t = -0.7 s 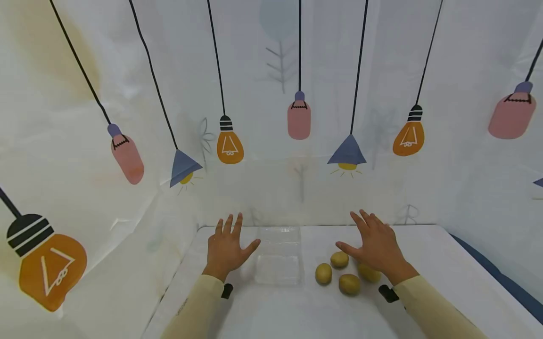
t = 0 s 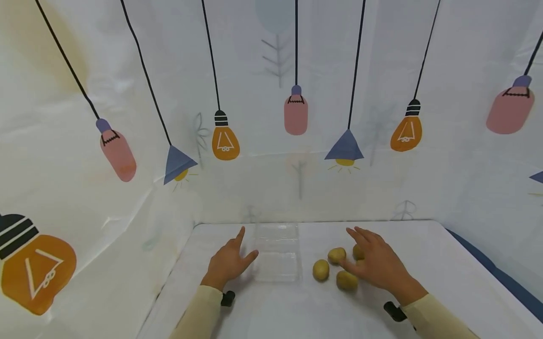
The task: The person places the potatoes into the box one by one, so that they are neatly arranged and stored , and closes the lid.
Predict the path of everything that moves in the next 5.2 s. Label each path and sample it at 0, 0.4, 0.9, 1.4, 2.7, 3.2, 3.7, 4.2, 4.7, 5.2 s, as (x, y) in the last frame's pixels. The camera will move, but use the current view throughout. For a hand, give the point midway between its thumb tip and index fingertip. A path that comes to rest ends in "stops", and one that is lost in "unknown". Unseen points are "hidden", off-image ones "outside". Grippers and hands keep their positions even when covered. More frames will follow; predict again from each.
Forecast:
left hand: (250, 242) (251, 248) (250, 250) (250, 252) (251, 254) stops
right hand: (347, 248) (346, 258) (346, 269) (347, 276) (346, 281) stops

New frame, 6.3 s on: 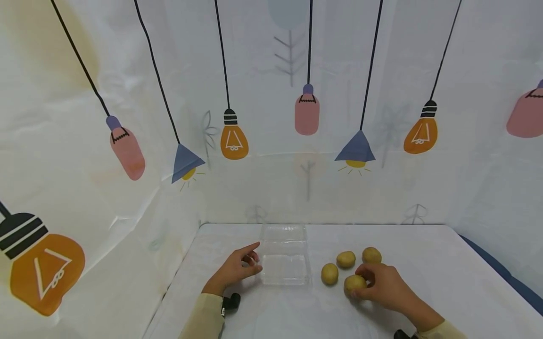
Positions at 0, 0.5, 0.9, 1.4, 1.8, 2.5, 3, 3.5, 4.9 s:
yellow potato: (355, 285) (354, 277) (349, 267) (336, 258) (322, 255) (297, 252) (283, 257) (276, 267) (271, 268)
right hand: (357, 290) (357, 281) (351, 271) (339, 263) (324, 259) (299, 257) (284, 262) (277, 271) (274, 272)

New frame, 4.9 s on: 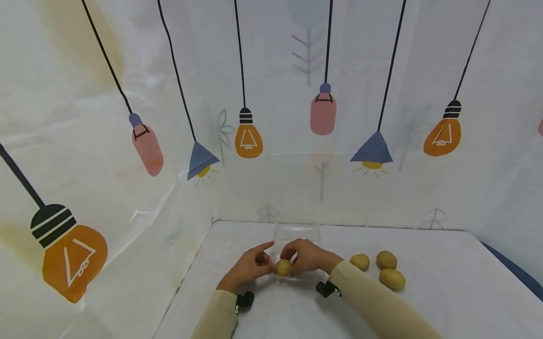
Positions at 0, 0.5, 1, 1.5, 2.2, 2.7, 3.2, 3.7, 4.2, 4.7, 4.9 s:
right hand: (286, 271) (286, 270) (297, 265) (324, 262) (348, 274) (348, 277) (347, 277) (348, 276) (347, 279) stops

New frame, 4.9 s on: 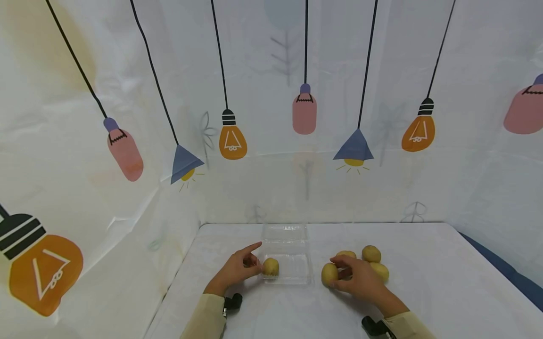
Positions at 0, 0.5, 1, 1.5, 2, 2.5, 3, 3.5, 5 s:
yellow potato: (330, 274) (330, 275) (329, 275) (328, 275) (329, 275) (329, 275) (331, 274) (327, 267) (291, 259)
right hand: (333, 277) (332, 278) (331, 278) (330, 279) (330, 280) (330, 279) (332, 278) (329, 270) (291, 264)

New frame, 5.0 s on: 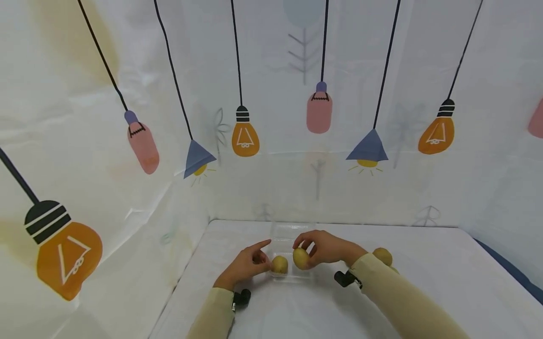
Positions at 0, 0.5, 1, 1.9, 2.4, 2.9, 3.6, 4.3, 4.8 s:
yellow potato: (301, 258) (296, 263) (296, 266) stops
right hand: (301, 263) (297, 268) (298, 272) (301, 273) (302, 274) (301, 272) (312, 263) (341, 266) (365, 272)

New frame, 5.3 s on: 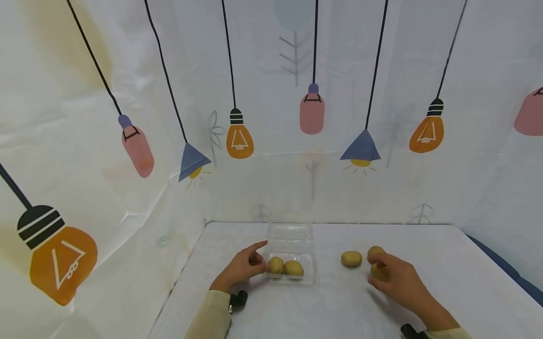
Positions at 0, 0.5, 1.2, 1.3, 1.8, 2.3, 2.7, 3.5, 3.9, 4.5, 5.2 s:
right hand: (372, 274) (378, 272) (382, 272) (382, 272) (385, 276) (386, 278) (385, 278) (384, 278) (383, 279) (384, 281) (370, 274)

